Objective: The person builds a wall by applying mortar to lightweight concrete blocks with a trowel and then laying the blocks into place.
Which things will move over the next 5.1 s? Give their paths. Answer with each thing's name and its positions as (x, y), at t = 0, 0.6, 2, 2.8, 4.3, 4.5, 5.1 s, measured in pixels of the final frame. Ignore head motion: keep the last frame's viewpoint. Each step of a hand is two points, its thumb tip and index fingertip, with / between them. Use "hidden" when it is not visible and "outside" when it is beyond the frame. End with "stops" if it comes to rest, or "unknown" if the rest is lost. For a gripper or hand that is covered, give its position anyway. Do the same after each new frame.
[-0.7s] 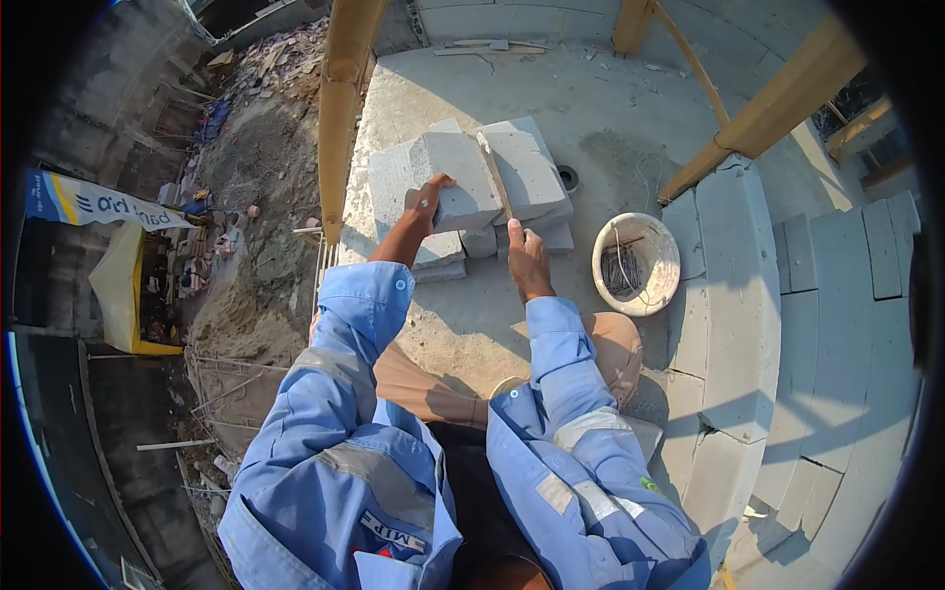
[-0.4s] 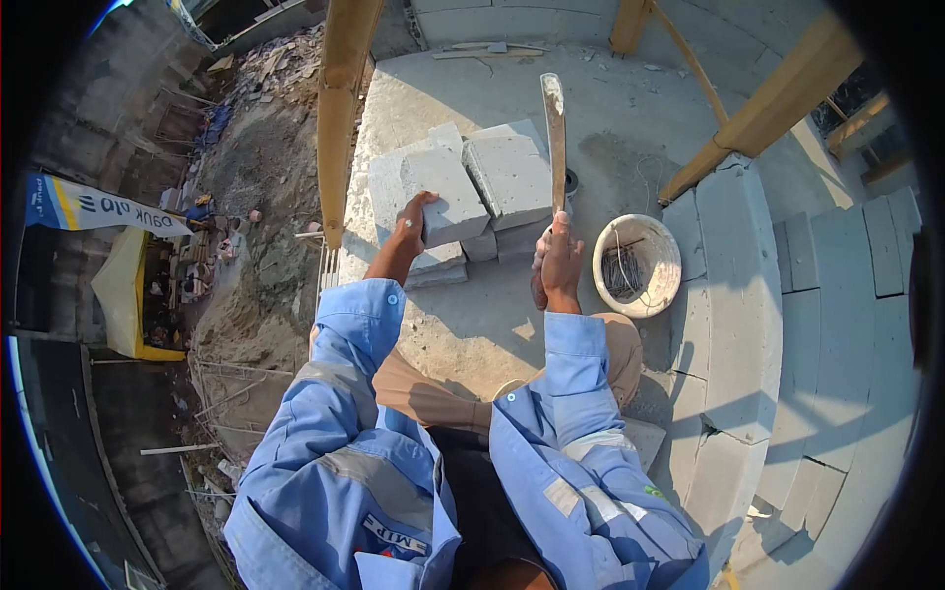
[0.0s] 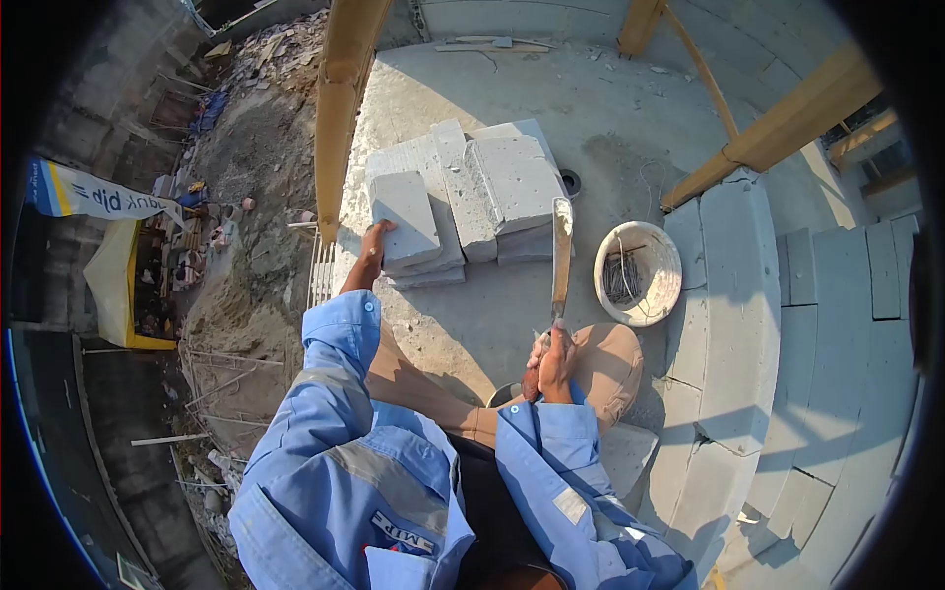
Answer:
machete with long metal blade: (561, 265) (575, 285) (566, 261) (484, 252) (398, 199) (395, 209) (399, 177)
angular grey concrete block piece: (518, 180) (518, 180) (364, 250) (366, 228) (373, 232) stops
left hand: (388, 221)/(395, 225) (523, 224)/(522, 163) (343, 233)/(290, 242) (375, 255)/(354, 194) (375, 257)/(348, 204) stops
right hand: (564, 321)/(545, 341) (569, 329)/(548, 344) (561, 298)/(545, 321) (499, 299)/(489, 320) (407, 271)/(406, 292) (408, 269)/(408, 292) (411, 261)/(404, 281)

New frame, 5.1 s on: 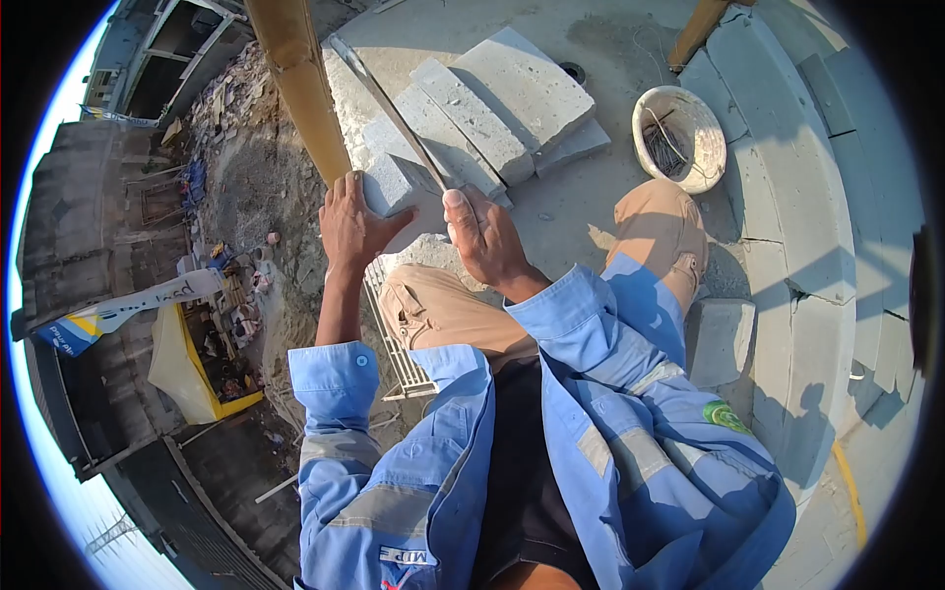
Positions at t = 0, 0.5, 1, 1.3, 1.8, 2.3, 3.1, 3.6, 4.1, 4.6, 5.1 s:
machete with long metal blade: (399, 124) (436, 175) (408, 158) (431, 169) (404, 146) (428, 168) (448, 129) (436, 174) (432, 154) (412, 159) (421, 174)
right hand: (451, 200)/(452, 226) (455, 208)/(461, 226) (448, 213)/(461, 233) (456, 212)/(465, 226) (456, 210)/(462, 220) (463, 209)/(475, 225) (475, 200)/(476, 223) (469, 207)/(478, 221) (472, 213)/(475, 229) (464, 209)/(466, 223) (459, 217)/(465, 231)

